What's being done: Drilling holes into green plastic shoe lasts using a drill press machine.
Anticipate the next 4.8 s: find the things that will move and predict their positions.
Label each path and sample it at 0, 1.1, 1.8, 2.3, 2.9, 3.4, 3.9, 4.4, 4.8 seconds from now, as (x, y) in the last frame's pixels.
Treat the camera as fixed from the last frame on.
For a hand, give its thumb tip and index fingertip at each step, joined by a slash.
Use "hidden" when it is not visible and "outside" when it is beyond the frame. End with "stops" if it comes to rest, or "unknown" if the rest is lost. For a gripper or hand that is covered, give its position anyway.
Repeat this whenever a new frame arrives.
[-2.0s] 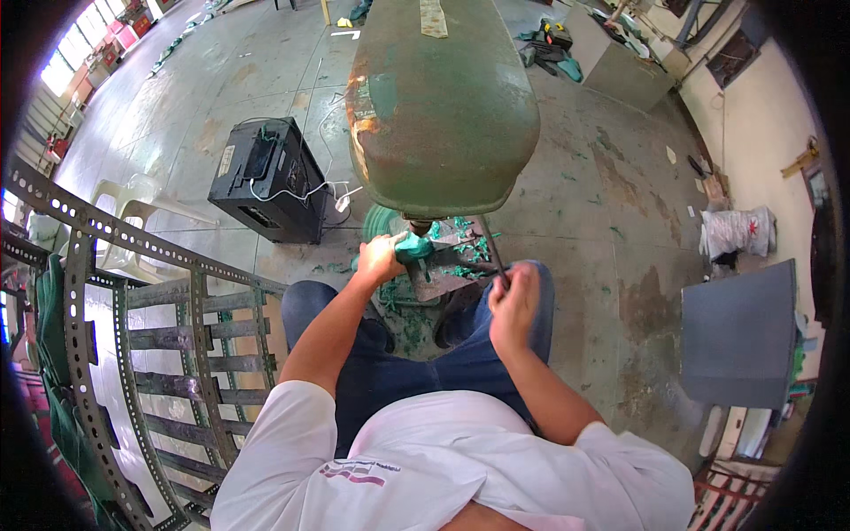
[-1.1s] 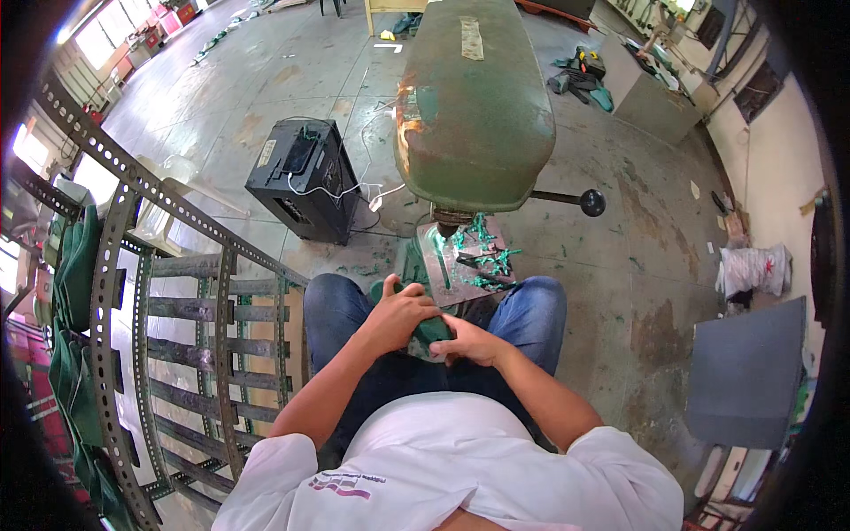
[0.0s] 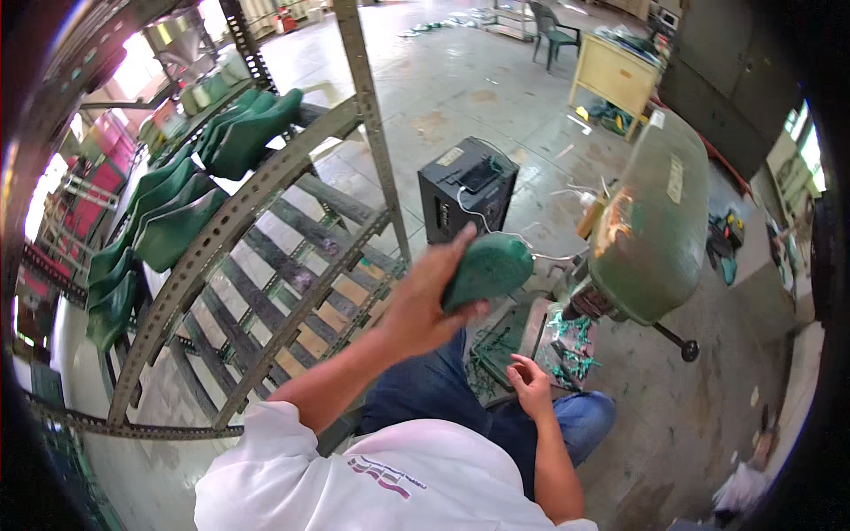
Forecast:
left hand: (481, 304)/(470, 235) (536, 203)/(531, 186) (577, 221)/(572, 206) (475, 262)/(476, 245) (520, 343)/(528, 333) (514, 337)/(520, 323) (510, 347)/(518, 334) (504, 349)/(512, 337) (496, 348)/(504, 337)
right hand: (508, 370)/(511, 357) (577, 358)/(575, 354) (580, 361)/(583, 356) (558, 314)/(579, 305) (554, 300)/(561, 301) (555, 300)/(559, 300) (557, 297)/(560, 296) (556, 301)/(559, 300) (538, 307)/(546, 302)

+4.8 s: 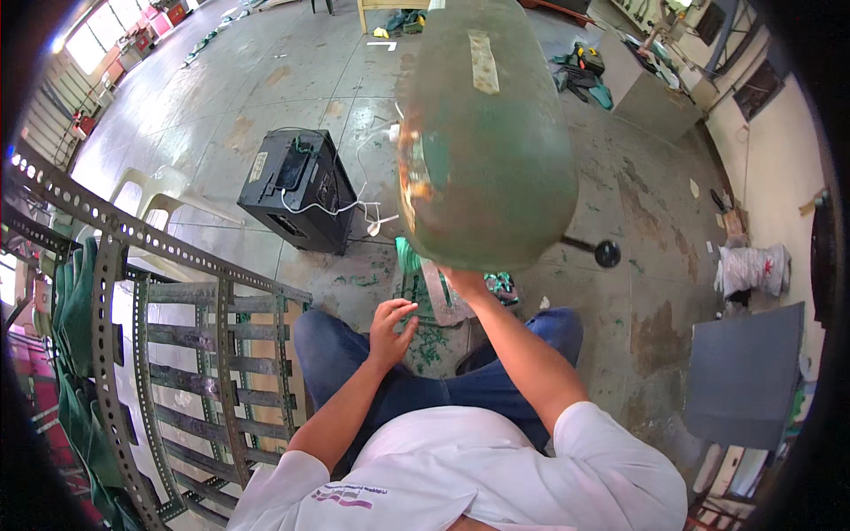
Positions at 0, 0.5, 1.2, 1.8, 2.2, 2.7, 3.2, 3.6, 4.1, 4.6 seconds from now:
left hand: (415, 319)/(415, 305) (409, 311)/(413, 297) (435, 282)/(430, 260) (448, 264)/(443, 250) (436, 277)/(434, 262) (415, 286)/(409, 267) (410, 196)/(399, 170) (427, 145)/(422, 133) (262, 227)/(244, 203) (54, 392)/(43, 381)
right hand: (429, 255)/(435, 244) (448, 249)/(445, 237) (435, 241)/(437, 237) (457, 263)/(460, 255) (441, 270)/(444, 278) (432, 311)/(442, 315) (430, 304)/(426, 295) (455, 312)/(450, 306) (449, 320)/(446, 314) (445, 319)/(442, 313)

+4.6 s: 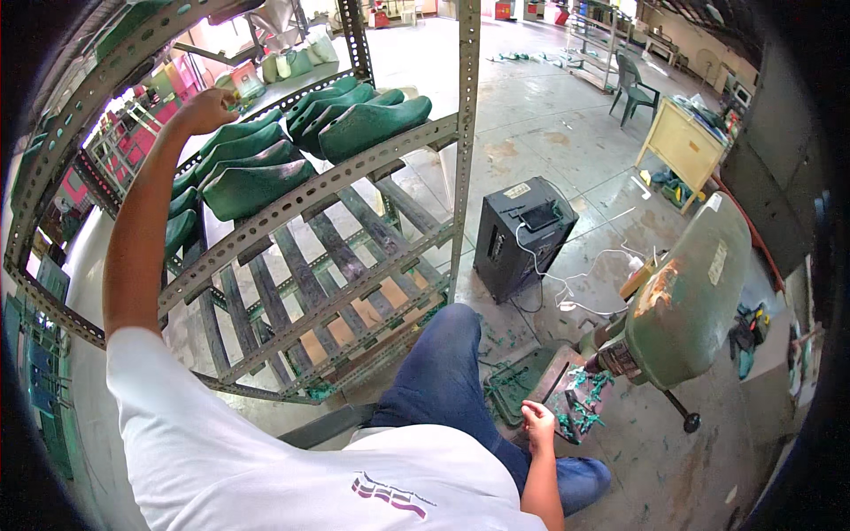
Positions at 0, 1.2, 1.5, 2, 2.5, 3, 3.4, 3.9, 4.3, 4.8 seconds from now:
green plastic shoe last: (239, 131) (454, 299) (512, 375) (531, 402) (544, 382) stops
drill press feed lever with black knob: (680, 408) (680, 408) (680, 408) (680, 408) (680, 408) (679, 406) (676, 405) (667, 414) (665, 416) (650, 425)
left hand: (233, 118)/(232, 103) (459, 338)/(454, 284) (523, 376)/(514, 370) (513, 406)/(545, 392) (526, 388)/(546, 374) (528, 381)/(554, 366) stops
right hand: (521, 408)/(523, 402) (489, 397)/(504, 365) (507, 401)/(530, 385) (545, 405)/(538, 400) (707, 412)/(691, 398) (676, 406)/(672, 405) (676, 408)/(671, 404) (665, 413)/(665, 411) (664, 413)/(662, 410) (647, 425)/(648, 415)

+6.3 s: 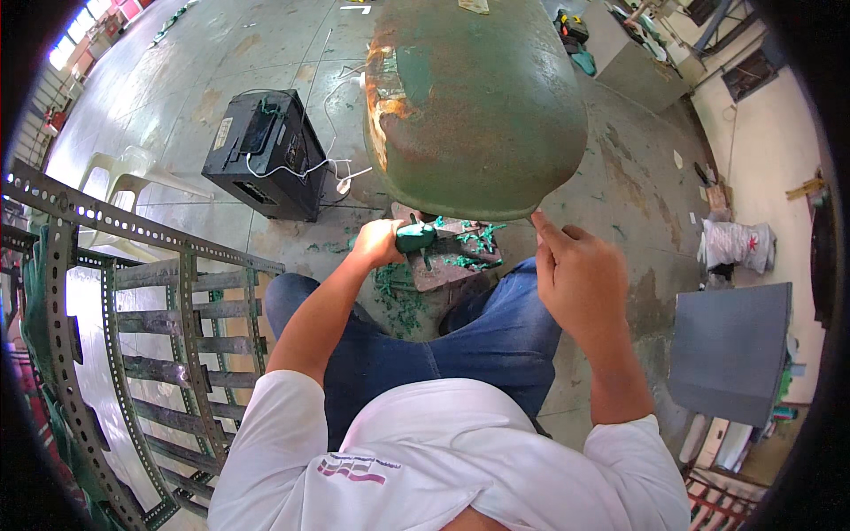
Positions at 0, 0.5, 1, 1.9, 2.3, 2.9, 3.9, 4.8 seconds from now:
drill press feed lever with black knob: (551, 239) (541, 246) (535, 252) (495, 249) (483, 221) (476, 209) hidden (488, 218)
right hand: (542, 250)/(537, 213) (535, 258)/(530, 222) (527, 263)/(528, 225) (502, 248)/(494, 232) (481, 210)/(473, 198) (479, 202)/(476, 197) (491, 130)/(489, 127) (489, 162)/(487, 164)

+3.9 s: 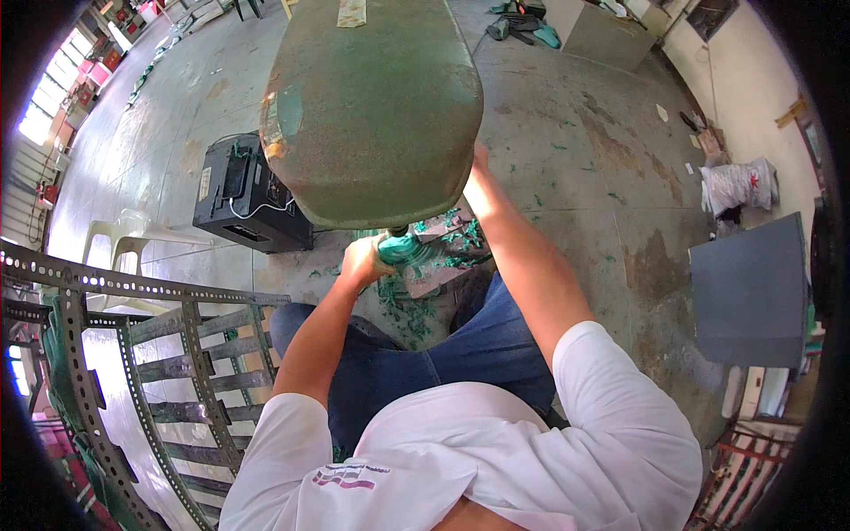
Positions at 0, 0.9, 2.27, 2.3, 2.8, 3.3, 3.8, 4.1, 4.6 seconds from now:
green plastic shoe last: (400, 248) (401, 247) (341, 292) (330, 296) (78, 444) (76, 442) (76, 452) stops
drill press feed lever with black knob: hidden (468, 213) (522, 178) stops
left hand: (393, 271)/(388, 242) (395, 270)/(392, 243) (340, 327)/(294, 290) (341, 329)/(293, 292) unknown
right hand: (454, 126)/(452, 123) (459, 158)/(458, 160) (373, 357)/(360, 318) (369, 361)/(353, 317) (358, 343)/(339, 328) (385, 344)/(371, 333) (388, 338)/(374, 328) (389, 341)/(377, 330) (383, 347)/(369, 336)

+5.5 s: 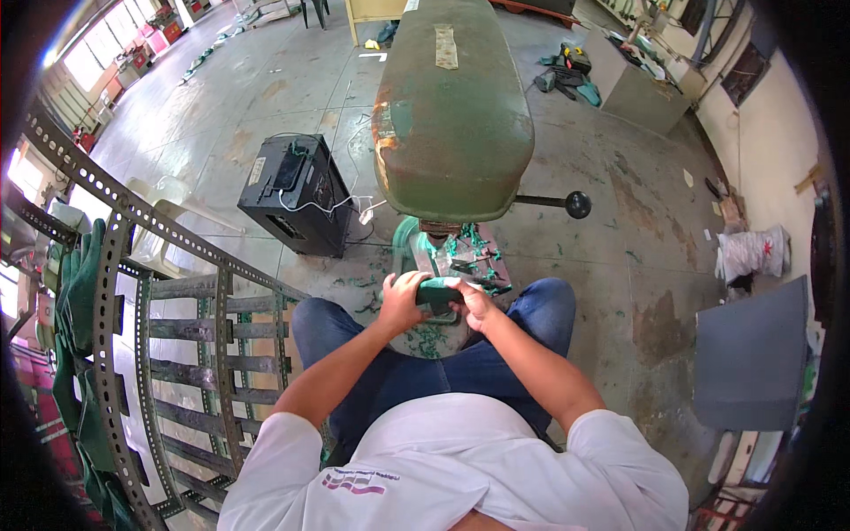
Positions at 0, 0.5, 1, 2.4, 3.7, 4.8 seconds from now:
green plastic shoe last: (437, 291) (432, 278) (432, 267) (433, 266) (432, 267) (426, 267)
drill press feed lever with black knob: (554, 202) (554, 202) (550, 200) (534, 237) (521, 262) (488, 242)
left hand: (431, 314)/(429, 275) (417, 293)/(427, 266) (417, 283)/(424, 255) stops
right hand: (449, 283)/(445, 283) (541, 219)/(528, 219) (553, 199)/(548, 193) (534, 241)/(529, 227) (516, 273)/(517, 251) (496, 233)/(487, 228)

